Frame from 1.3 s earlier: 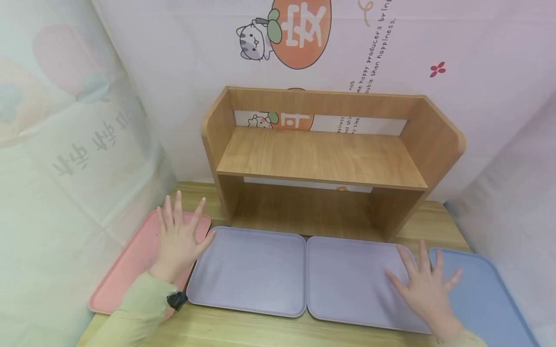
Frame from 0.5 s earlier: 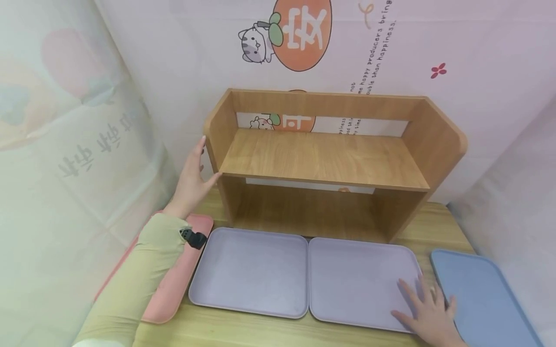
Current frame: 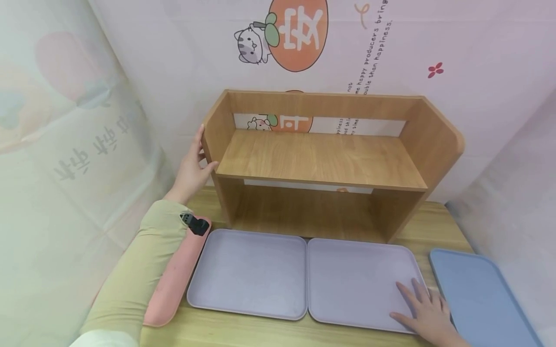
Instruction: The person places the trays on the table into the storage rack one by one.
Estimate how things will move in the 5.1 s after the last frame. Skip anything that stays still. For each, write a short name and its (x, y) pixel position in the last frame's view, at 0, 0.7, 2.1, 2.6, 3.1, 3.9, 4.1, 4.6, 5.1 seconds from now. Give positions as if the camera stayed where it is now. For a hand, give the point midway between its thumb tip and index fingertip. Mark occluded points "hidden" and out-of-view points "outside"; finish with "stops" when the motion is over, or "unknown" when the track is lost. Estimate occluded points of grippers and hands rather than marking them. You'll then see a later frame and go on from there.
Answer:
light purple tray: (367, 283) (368, 283) (369, 286) (371, 289) (374, 290) (382, 283) (373, 274) (325, 243) (316, 212)
right hand: (400, 297) (401, 298) (422, 295) (432, 301) (443, 300) (457, 290) (452, 283) (410, 248) (396, 226)

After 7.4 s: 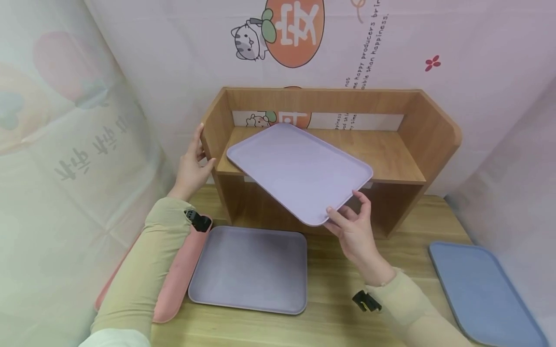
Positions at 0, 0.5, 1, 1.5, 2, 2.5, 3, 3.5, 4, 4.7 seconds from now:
light purple tray: (300, 170) (298, 170) (299, 172) (296, 175) (287, 177) (280, 179) (272, 178) (270, 176) (270, 171) (269, 167)
right hand: (347, 201) (372, 180) (368, 176) (362, 192) (356, 199) (343, 206) (333, 205) (328, 205) (326, 201) (323, 196)

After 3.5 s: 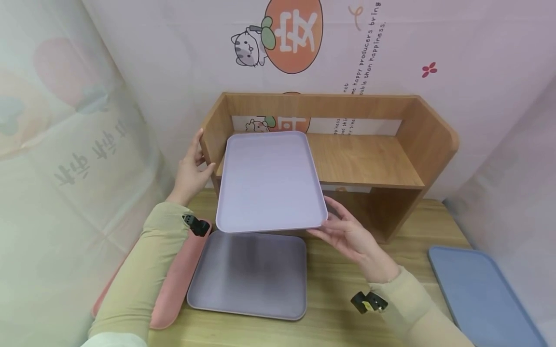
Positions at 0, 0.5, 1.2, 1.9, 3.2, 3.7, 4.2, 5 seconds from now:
light purple tray: (269, 180) (270, 175) (268, 171) (264, 167) stops
blue tray: (480, 296) (480, 296) (480, 296) (480, 296) (480, 296) (480, 296) (480, 296) (462, 287)
right hand: (327, 209) (325, 205) (322, 200) (312, 196) (364, 231) (441, 272) (472, 289) unknown

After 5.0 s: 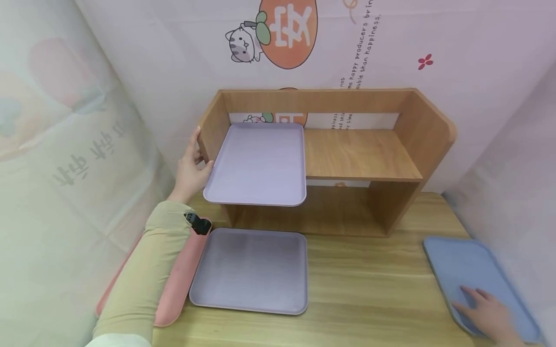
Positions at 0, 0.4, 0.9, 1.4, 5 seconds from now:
blue tray: (460, 279) (451, 275) (436, 275) hidden hidden

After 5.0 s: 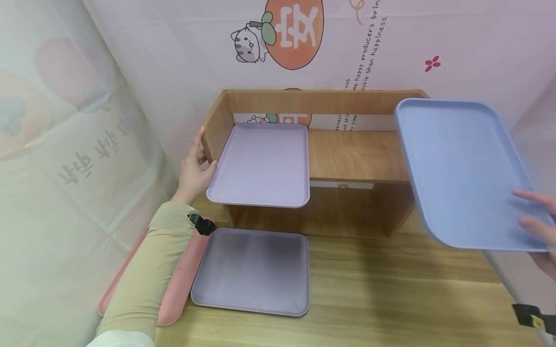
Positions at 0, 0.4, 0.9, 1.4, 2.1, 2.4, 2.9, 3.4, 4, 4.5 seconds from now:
blue tray: hidden (411, 182) (386, 192) (381, 187) (374, 171) (373, 167) (373, 167) (374, 166) (370, 161) (369, 156)

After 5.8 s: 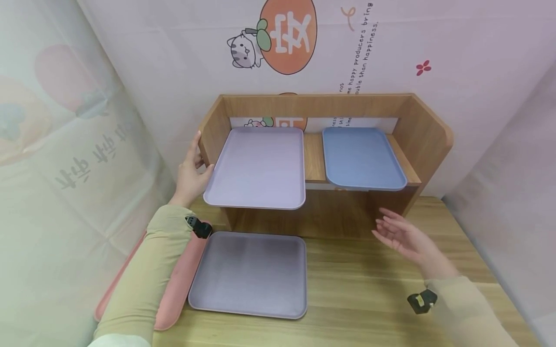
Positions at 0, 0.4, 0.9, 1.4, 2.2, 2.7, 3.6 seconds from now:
grayish purple tray: (253, 274) (253, 274) (253, 274) (253, 273) (256, 274) (263, 276) (276, 278)
right hand: (388, 216) (357, 243) (325, 265) (311, 269) (311, 272) (319, 275) (336, 277)

